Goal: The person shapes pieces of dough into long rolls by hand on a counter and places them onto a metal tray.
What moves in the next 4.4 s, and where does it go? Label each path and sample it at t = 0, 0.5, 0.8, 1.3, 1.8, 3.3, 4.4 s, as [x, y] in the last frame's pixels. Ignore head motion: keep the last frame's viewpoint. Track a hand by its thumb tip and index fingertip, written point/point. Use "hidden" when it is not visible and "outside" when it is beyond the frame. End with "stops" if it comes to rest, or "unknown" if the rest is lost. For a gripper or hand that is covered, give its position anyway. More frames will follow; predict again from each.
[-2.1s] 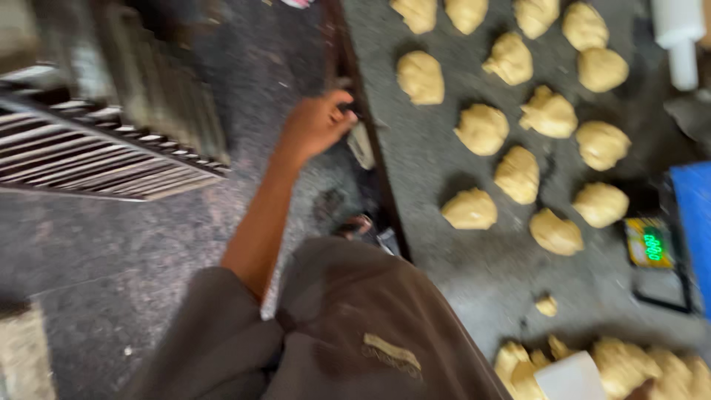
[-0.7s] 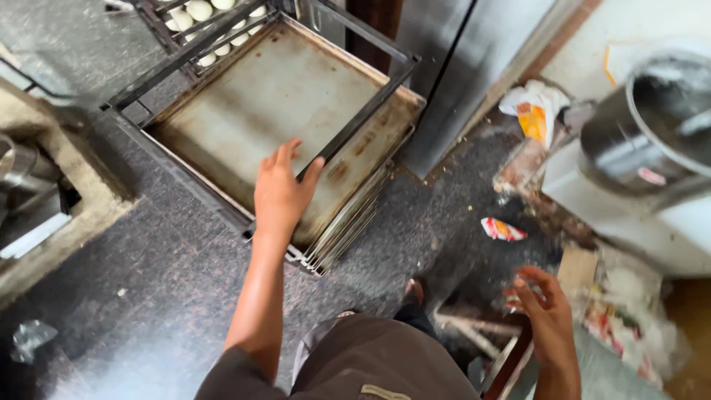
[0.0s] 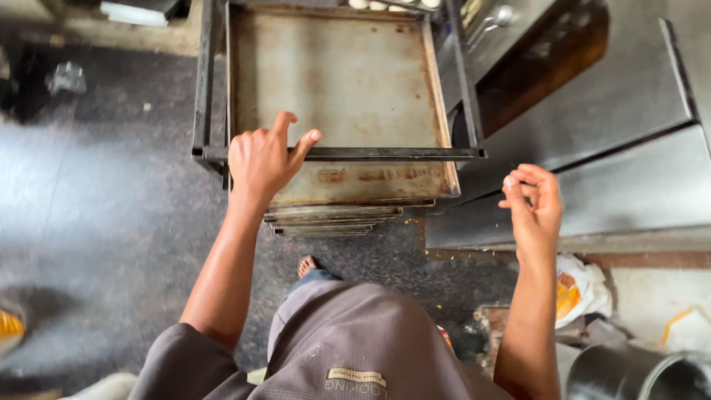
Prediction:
dark metal tray rack: [337, 100] [365, 123] [402, 126] [386, 113] [350, 98] [321, 188] [259, 189]
square metal baking tray: [339, 102] [362, 119] [388, 124] [386, 118] [361, 107] [331, 184] [243, 170]
left hand: [316, 133]/[287, 124] [337, 122]/[296, 119] [429, 116]/[396, 150] [427, 133]/[407, 164] [410, 144]/[396, 169] [357, 212]/[357, 224] [261, 260]/[231, 260]
right hand: [509, 182]/[521, 168] [486, 118]/[497, 87] [480, 148]/[479, 113] [466, 154]/[471, 133] [448, 154]/[455, 158] [376, 181]/[391, 174] [310, 155]/[319, 152]

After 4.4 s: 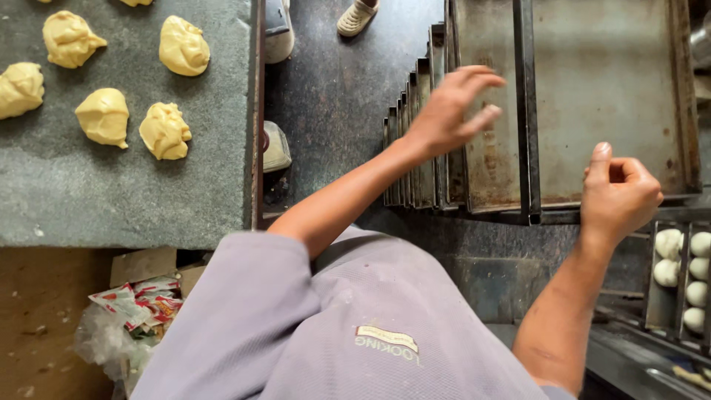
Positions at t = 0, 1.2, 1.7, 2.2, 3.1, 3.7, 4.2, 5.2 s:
dark metal tray rack: [555, 111] [646, 135] [685, 83] outside outside outside outside outside
square metal baking tray: [578, 94] [556, 142] [577, 91] [628, 52] [667, 58] [660, 64] [628, 105] [458, 215]
left hand: [498, 110]/[499, 83] [548, 34]/[523, 11] unknown
right hand: [604, 160]/[602, 171] [596, 163]/[603, 208] [670, 138]/[664, 153] [590, 173]/[626, 154] [626, 199]/[612, 243] [599, 142]/[572, 196] [600, 107]/[587, 127] [402, 226]/[417, 236]

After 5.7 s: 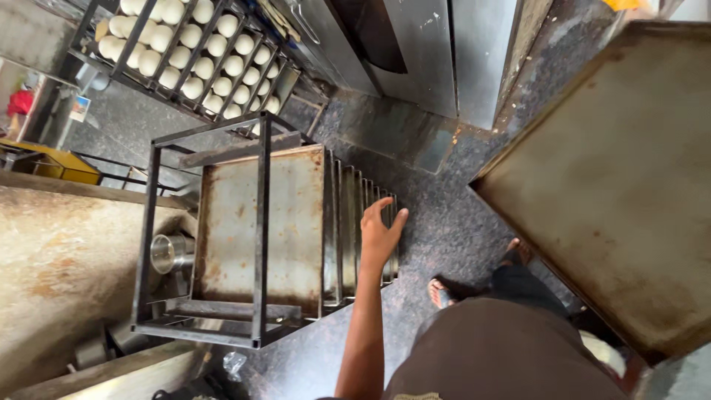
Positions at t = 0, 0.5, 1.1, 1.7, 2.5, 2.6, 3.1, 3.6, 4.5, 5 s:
square metal baking tray: [622, 189] [710, 233] outside outside outside stops
left hand: [405, 213]/[389, 199] [494, 146]/[478, 126] [695, 103]/[693, 130] outside outside outside outside outside outside outside

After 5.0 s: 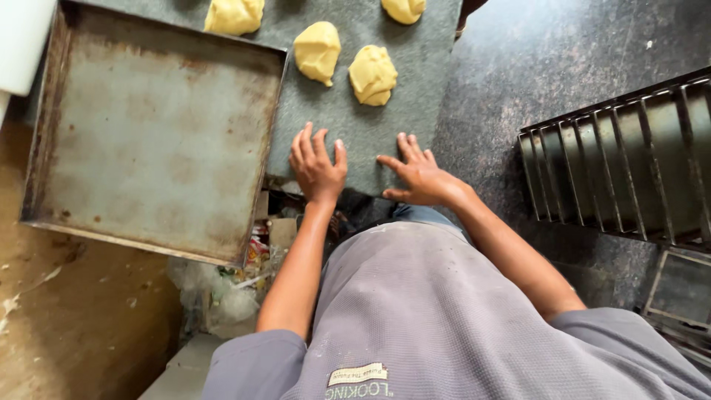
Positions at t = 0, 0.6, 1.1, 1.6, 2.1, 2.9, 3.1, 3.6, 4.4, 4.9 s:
left hand: [338, 142]/[323, 130] [337, 143]/[322, 133] [336, 140]/[322, 131] [338, 139]/[324, 129] [332, 149]/[319, 134] [323, 134]/[320, 125] [325, 119]/[320, 109] [332, 38]/[312, 21] [341, 108]/[317, 76] [336, 112]/[320, 91]
right hand: [386, 196]/[379, 156] [414, 173]/[399, 152] [417, 167]/[400, 148] [429, 160]/[407, 145] [423, 155]/[405, 143] [393, 158]/[395, 147] [393, 155]/[395, 144] [402, 157]/[403, 146] [390, 141]/[393, 123] [351, 120]/[353, 97]

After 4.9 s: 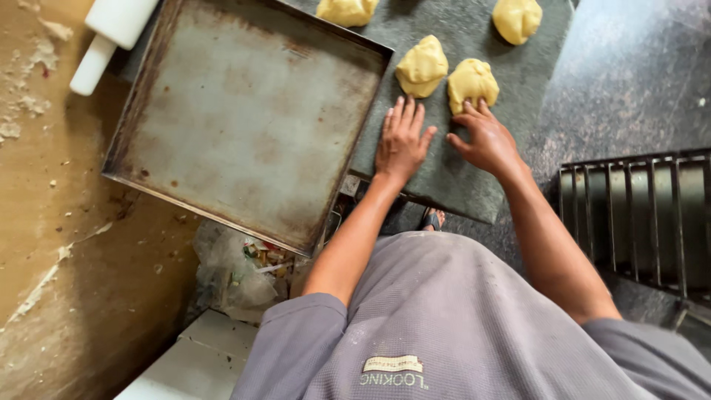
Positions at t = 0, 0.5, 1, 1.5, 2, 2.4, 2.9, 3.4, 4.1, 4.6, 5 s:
smooth yellow dough piece: [422, 67] [422, 67] [424, 160] outside [430, 18] stops
small scrap of dough: hidden hidden hidden hidden hidden [498, 173] [474, 147] hidden hidden [448, 105] [352, 177]
left hand: [435, 127]/[420, 103] [432, 131]/[419, 110] [435, 159]/[436, 149] [439, 13]/[405, 13] [459, 124]/[456, 86] [453, 125]/[451, 97] [454, 129]/[452, 93] [453, 124]/[448, 86] [455, 122]/[453, 90] [421, 90]/[434, 87] [384, 133]/[363, 82]
right hand: [451, 137]/[457, 115] [440, 53]/[455, 48] [452, 150]/[444, 130] [530, 146]/[523, 141] [488, 108]/[491, 102] [502, 169]/[499, 164] [475, 126]/[483, 126] [480, 71]/[484, 72] [527, 120]/[532, 110] [504, 93]/[453, 101] [380, 42]/[325, 8]

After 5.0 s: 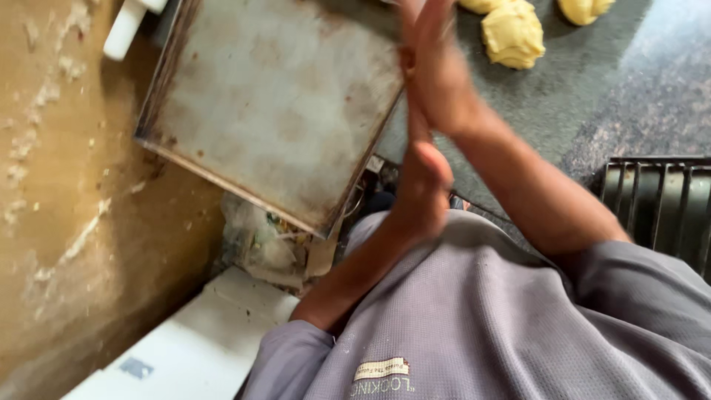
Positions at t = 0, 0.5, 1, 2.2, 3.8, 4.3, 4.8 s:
oblong yellow dough piece: hidden hidden hidden outside [480, 156] [492, 180] [494, 159]
small scrap of dough: [372, 177] [204, 281] [237, 257] hidden hidden hidden hidden
left hand: [408, 144]/[393, 80] [267, 226]/[272, 196] [232, 257]/[226, 239] outside [477, 103]/[472, 96] [507, 154]/[507, 124] [465, 151]/[451, 139]
right hand: [412, 51]/outside [279, 363]/[209, 301] [237, 254]/[211, 223] [608, 245]/[593, 235] [501, 131]/[514, 128] [493, 149]/[505, 136] [533, 168]/[551, 159]

